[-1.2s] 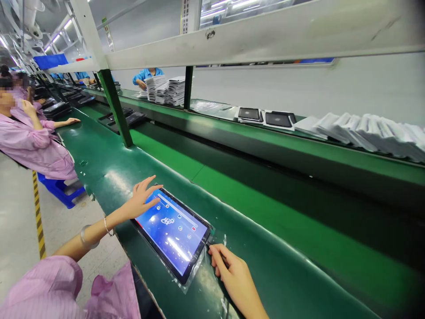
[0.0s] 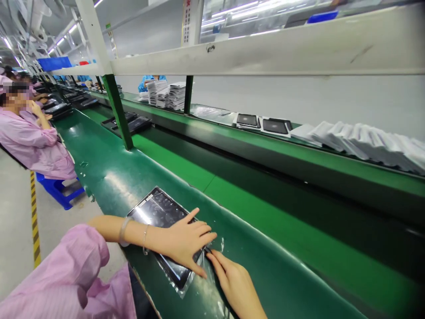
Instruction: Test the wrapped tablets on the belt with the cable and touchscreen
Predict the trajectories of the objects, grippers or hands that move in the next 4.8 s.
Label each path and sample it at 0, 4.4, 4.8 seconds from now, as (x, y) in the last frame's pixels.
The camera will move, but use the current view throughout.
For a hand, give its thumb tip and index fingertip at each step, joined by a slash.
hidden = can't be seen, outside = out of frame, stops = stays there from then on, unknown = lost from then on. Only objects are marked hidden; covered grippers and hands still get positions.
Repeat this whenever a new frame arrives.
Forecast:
plastic-wrapped tablet: (166, 234) (420, 261) (420, 261)
black test cable: (225, 303) hidden outside
black tray with two tablets: hidden (201, 195) (156, 256)
left hand: (203, 272)/(214, 236) (193, 253)/(195, 242) (95, 306)/(116, 285)

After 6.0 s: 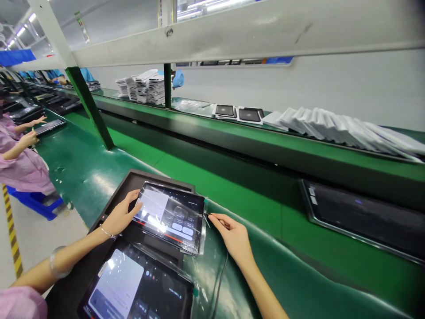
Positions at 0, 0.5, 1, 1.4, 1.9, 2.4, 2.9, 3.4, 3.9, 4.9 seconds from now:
black test cable: (222, 270) (225, 272) (221, 274) (221, 274) (221, 274) (221, 274) (221, 274) (221, 274) (221, 274) (223, 279)
left hand: (140, 204)/(139, 191) (144, 209)/(142, 194) (154, 224)/(159, 204) (141, 292)/(158, 230) outside/(157, 257) (152, 246)/(160, 221) (170, 256)/(182, 229) (179, 256)/(190, 232) outside/(196, 312) (207, 232)/(210, 210)
right hand: (210, 218)/(208, 219) (208, 214)/(205, 215) (230, 215)/(220, 215) (270, 265)/(254, 262) (266, 265)/(250, 266) (266, 267)/(248, 265) (264, 267)/(247, 268) (261, 267)/(245, 267) (261, 267)/(245, 270) (203, 209)/(212, 224)

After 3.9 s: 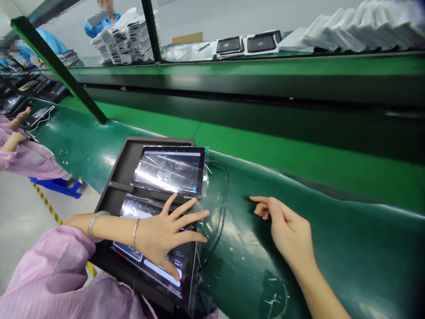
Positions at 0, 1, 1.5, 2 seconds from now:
black test cable: (226, 209) (225, 210) (246, 233) (267, 256)
left hand: (179, 287)/(204, 240) (211, 179)/(214, 159) (203, 170)/(206, 146) (126, 179)/(124, 163)
right hand: (267, 198)/(252, 204) (204, 156)/(216, 171) unknown

